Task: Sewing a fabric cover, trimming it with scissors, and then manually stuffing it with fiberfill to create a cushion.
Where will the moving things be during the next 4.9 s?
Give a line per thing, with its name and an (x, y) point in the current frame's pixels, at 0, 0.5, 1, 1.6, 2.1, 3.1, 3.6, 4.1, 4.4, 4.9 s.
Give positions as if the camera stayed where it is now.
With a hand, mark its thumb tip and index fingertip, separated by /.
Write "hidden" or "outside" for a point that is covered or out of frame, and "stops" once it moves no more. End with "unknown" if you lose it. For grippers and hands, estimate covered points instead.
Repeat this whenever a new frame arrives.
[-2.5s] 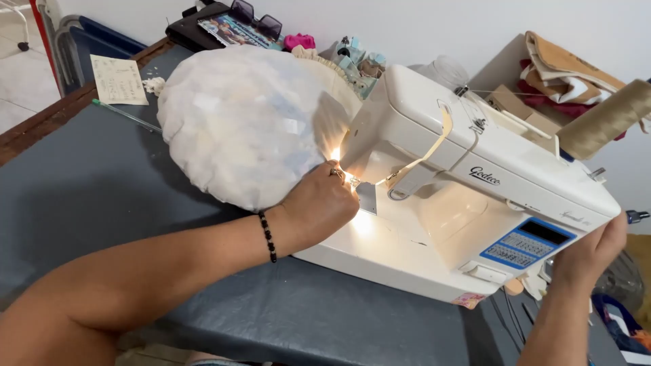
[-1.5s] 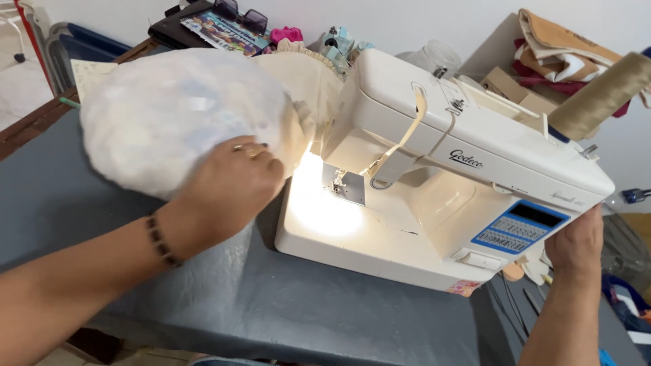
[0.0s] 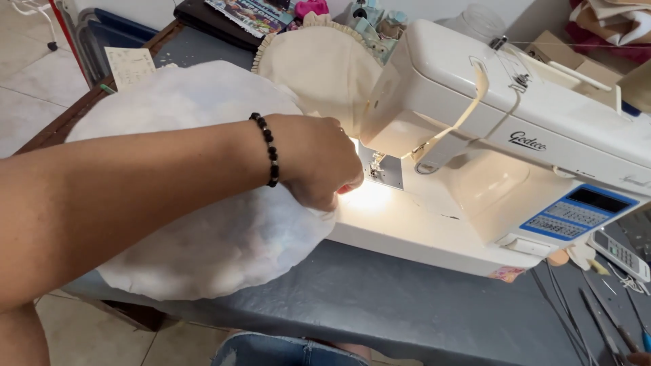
round white stuffed cushion: (203, 183) (157, 183) (167, 179) (168, 179) (172, 180) (178, 181) (190, 186) (198, 339) outside outside
large steel scissors: (604, 333) (471, 318) (380, 307) (274, 286) (281, 319) (373, 314) outside hidden outside outside
left hand: (330, 204)/(327, 191) (314, 218)/(284, 195) (325, 183)/(309, 180) (330, 187)/(321, 192) (329, 191)/(324, 197) (342, 136)/(335, 136) (290, 126)/(277, 119) (365, 255)/(300, 260) outside outside

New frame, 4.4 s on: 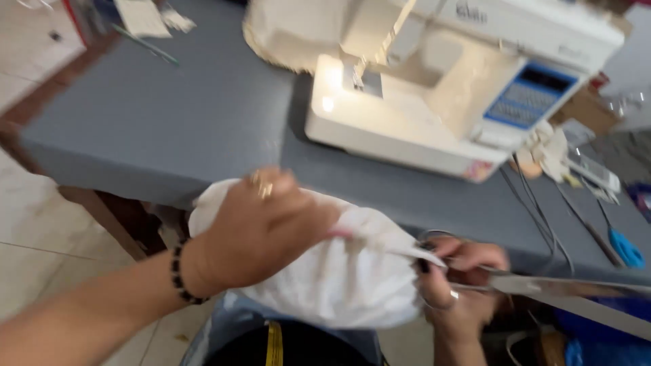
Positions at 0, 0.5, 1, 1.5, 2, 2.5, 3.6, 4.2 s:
round white stuffed cushion: (310, 256) (323, 282) (316, 277) (315, 270) (315, 267) (303, 269) (295, 271) (292, 273)
large steel scissors: (506, 285) (462, 268) (461, 286) (411, 288) (429, 294) (411, 284) (404, 277) (410, 276)
left hand: (349, 236)/(318, 223) (355, 273)/(351, 233) (357, 259)/(346, 267) (315, 237)/(305, 250) (312, 231)/(307, 242) (312, 238)/(310, 247) (310, 242)/(313, 246) (309, 244)/(313, 248)
right hand: (431, 267)/(463, 265) (403, 275)/(423, 278) (439, 324)/(435, 292) (405, 334)/(418, 292) (421, 323)/(442, 301) (406, 328)/(425, 284) (404, 324)/(422, 282) (413, 305)/(435, 283)

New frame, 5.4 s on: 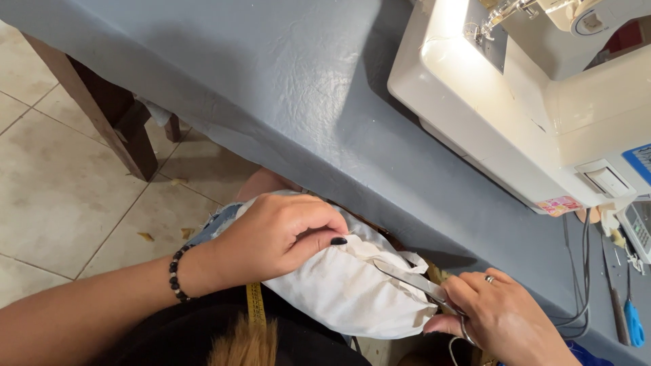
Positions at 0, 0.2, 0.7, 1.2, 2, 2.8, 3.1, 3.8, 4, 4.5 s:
round white stuffed cushion: (328, 269) (334, 269) (353, 274) (358, 275) (335, 260) (333, 262) stops
large steel scissors: (432, 291) (436, 295) (445, 299) (448, 305) (445, 302) (422, 308) (424, 307) (416, 303) (419, 306) (424, 307)
left hand: (335, 231)/(341, 238) (341, 234)/(347, 239) (377, 257)/(385, 261) (384, 257)/(386, 262) (378, 265)/(356, 265) (369, 259)/(387, 271) (366, 259)/(383, 265) (379, 283)/(392, 259) (381, 285)/(394, 258) (383, 287)/(395, 251)
right hand: (426, 326)/(456, 303) (433, 329)/(453, 309) (440, 353)/(464, 308) (442, 339)/(465, 315) (438, 350)/(463, 319) (410, 341)/(436, 317) (411, 336)/(436, 317) (405, 350)/(426, 311) (408, 345)/(441, 316) (410, 333)/(437, 318)

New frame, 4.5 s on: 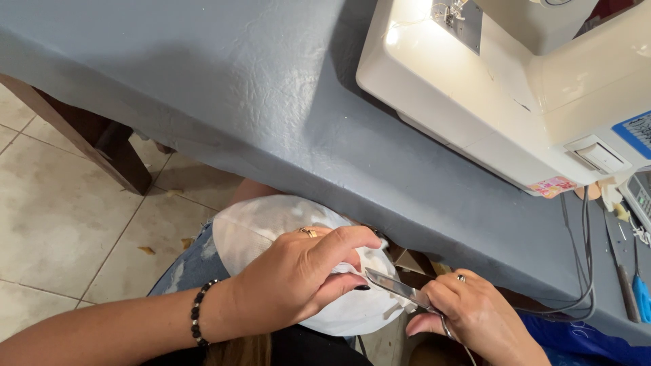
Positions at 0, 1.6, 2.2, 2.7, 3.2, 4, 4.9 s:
round white stuffed cushion: (310, 264) (338, 286) outside outside outside outside outside
large steel scissors: (417, 297) (566, 257) hidden hidden hidden hidden hidden
left hand: (364, 282)/(371, 245) (286, 285)/(316, 263) outside outside unknown
right hand: (405, 325)/(430, 308) (574, 293)/(577, 273) (425, 198)/(442, 129) outside outside (421, 40)/outside (348, 107)/(332, 85)

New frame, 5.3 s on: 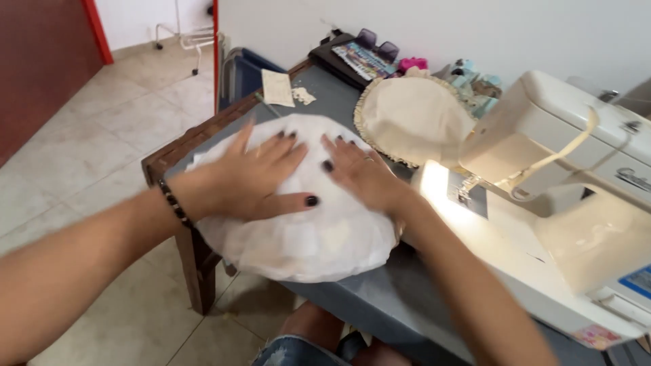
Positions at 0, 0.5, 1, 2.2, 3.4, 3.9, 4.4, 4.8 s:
round white stuffed cushion: (295, 198) (304, 216) (295, 223) (313, 186) (308, 179) (308, 176) (308, 176) (307, 157)
left hand: (314, 200)/(305, 144) (291, 224)/(291, 181) (289, 292)/(311, 277) (301, 167)/(296, 130) (319, 126)/(326, 108) (409, 63)/(402, 54) (269, 113)/(299, 82) (240, 151)/(277, 96)
right hand: (325, 167)/(323, 136) (322, 181)/(321, 152) (274, 158)/(269, 126) (319, 158)/(329, 132) (391, 345)/(359, 312) unknown

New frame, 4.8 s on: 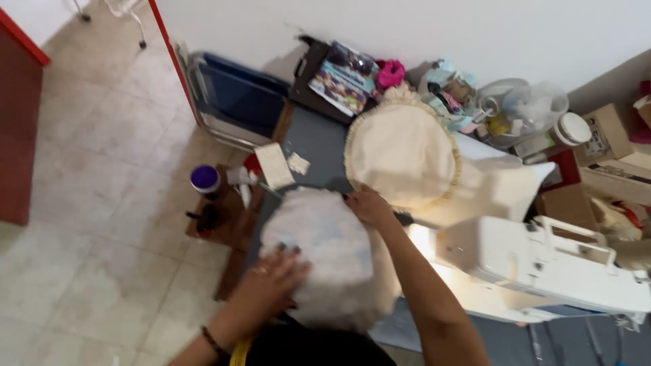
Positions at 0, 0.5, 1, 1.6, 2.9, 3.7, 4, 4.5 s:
round white stuffed cushion: (325, 257) (322, 263) (329, 258) (307, 248) (332, 255) (486, 292) (412, 259) (230, 248)
round cream ruffled cushion cover: (403, 155) (403, 155) (405, 151) (407, 147) (226, 87) (305, 225) (271, 225) (271, 225)
left hand: (292, 311)/(307, 271) (256, 307)/(275, 284) (258, 292)/(277, 269) (261, 206)/(264, 165) (237, 44)/(247, 43) (352, 232)/(371, 220) (304, 152)/(326, 173) (211, 213)/(228, 204)
right hand: (347, 201)/(347, 202) (349, 192)/(354, 192) (397, 158)/(396, 158) (496, 93)/(486, 56) (348, 326)/(346, 333) (478, 362)/(483, 352) (472, 354)/(474, 345) (311, 283)/(301, 283)

